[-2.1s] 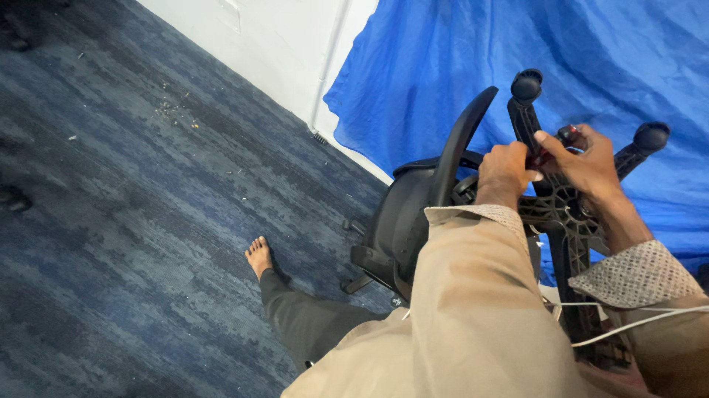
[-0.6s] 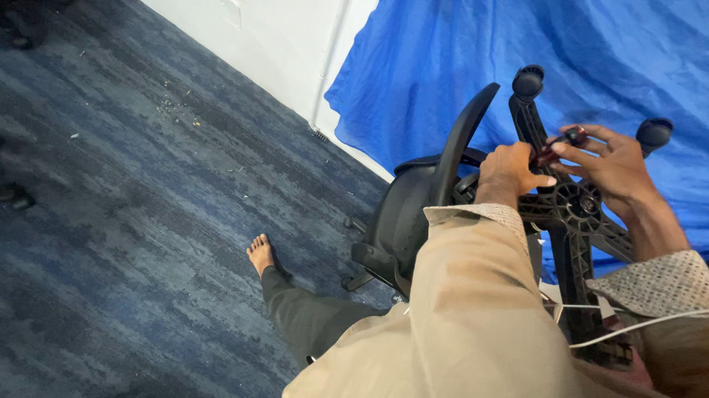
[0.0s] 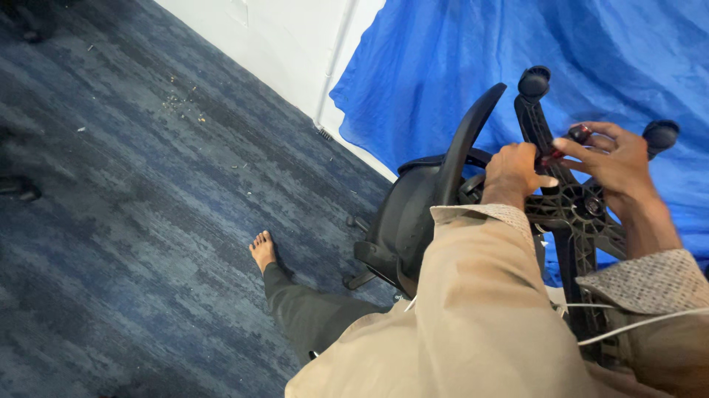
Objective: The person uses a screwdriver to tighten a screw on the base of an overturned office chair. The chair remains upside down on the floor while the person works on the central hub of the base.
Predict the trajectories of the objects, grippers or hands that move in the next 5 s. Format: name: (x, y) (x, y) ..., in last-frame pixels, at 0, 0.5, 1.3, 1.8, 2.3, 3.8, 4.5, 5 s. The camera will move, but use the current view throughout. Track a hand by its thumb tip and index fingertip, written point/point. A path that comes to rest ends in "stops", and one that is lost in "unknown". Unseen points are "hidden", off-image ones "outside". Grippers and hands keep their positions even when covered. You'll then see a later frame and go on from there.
left hand: (551, 181)/(531, 159) (546, 177)/(531, 155) (546, 169)/(531, 155) (550, 169)/(533, 153) (548, 171)/(532, 153) (544, 183)/(528, 171) (538, 180)/(527, 173) (533, 179)/(525, 165)
right hand: (562, 142)/(570, 128) (564, 144)/(566, 132) (565, 134)/(564, 124) (556, 136)/(557, 131) (553, 133)/(556, 133) (552, 150)/(560, 142) (536, 143)/(548, 153) (539, 146)/(558, 145)

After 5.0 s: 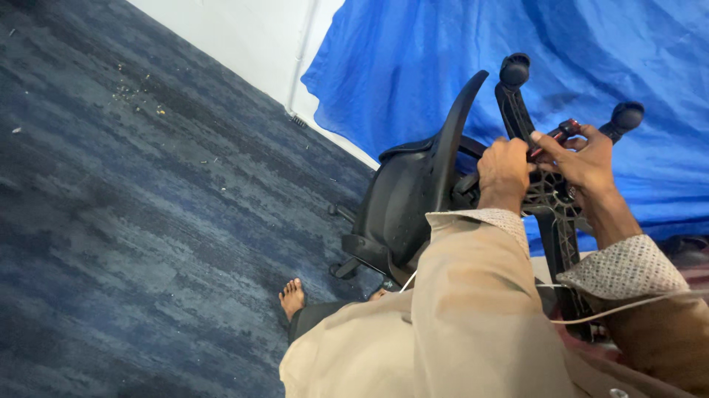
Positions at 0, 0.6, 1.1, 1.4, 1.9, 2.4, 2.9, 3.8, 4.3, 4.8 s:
right hand: (540, 137)/(556, 134) (540, 135)/(555, 126) (544, 138)/(554, 125) (540, 134)/(547, 124) (534, 132)/(544, 129) (542, 134)/(549, 132) (539, 131)/(551, 128) (544, 137)/(557, 128) (556, 141)/(563, 126) (552, 142)/(550, 137)

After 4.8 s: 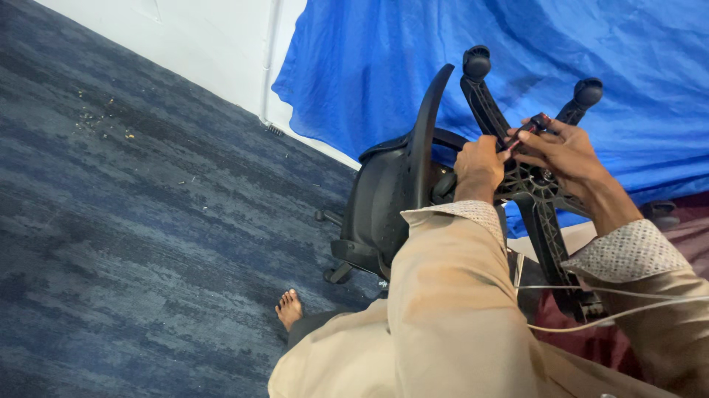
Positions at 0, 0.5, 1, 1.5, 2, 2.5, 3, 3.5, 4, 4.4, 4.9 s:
red and black screwdriver: (517, 138) (549, 144) (569, 150) (571, 154) (551, 145) (536, 146) (525, 141) (529, 142) stops
left hand: (512, 158)/(495, 149) (508, 148)/(493, 155) (495, 173)/(481, 169) (493, 179)/(478, 169) (498, 177)/(484, 162) (526, 161)/(509, 150) (523, 165)/(510, 141) (523, 165)/(509, 148) (528, 175)/(512, 151) (527, 170)/(514, 149) (526, 163)/(519, 142)
right hand: (525, 133)/(523, 127) (557, 121)/(560, 122) (583, 129)/(587, 129) (586, 132)/(590, 132) (563, 129)/(571, 122) (553, 135)/(552, 120) (529, 121)/(530, 125) (530, 121)/(543, 123) (528, 136)/(543, 131) (535, 140)/(541, 130) (540, 141)/(543, 131)

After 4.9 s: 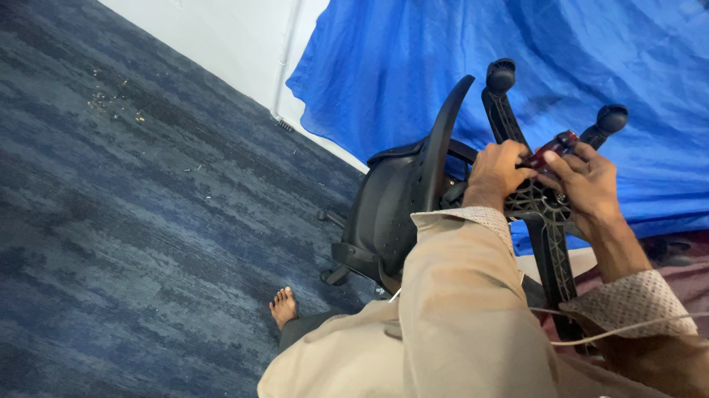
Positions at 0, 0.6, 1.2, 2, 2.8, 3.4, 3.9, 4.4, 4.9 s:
left hand: (534, 175)/(528, 154) (532, 183)/(518, 158) (529, 187)/(517, 165) (526, 178)/(516, 156) (529, 185)/(517, 163) (527, 182)/(518, 159) (529, 182)/(516, 157) (527, 184)/(518, 162) (528, 188)/(517, 165)
right hand: (550, 154)/(553, 144) (540, 150)/(547, 143) (539, 147)/(551, 144) (546, 146)/(547, 138) (539, 147)/(552, 148) stops

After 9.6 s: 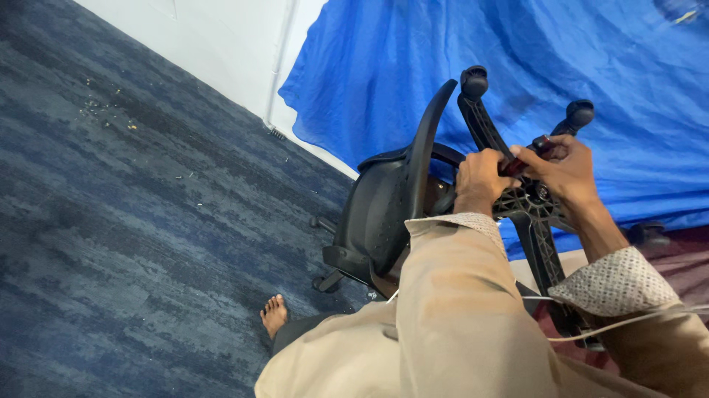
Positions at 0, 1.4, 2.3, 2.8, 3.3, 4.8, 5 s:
right hand: (519, 151)/(534, 144) (531, 156)/(537, 143) (529, 157)/(530, 141) (531, 154)/(533, 140) (532, 155)/(533, 136) (534, 154)/(536, 142) (526, 157)/(532, 151)

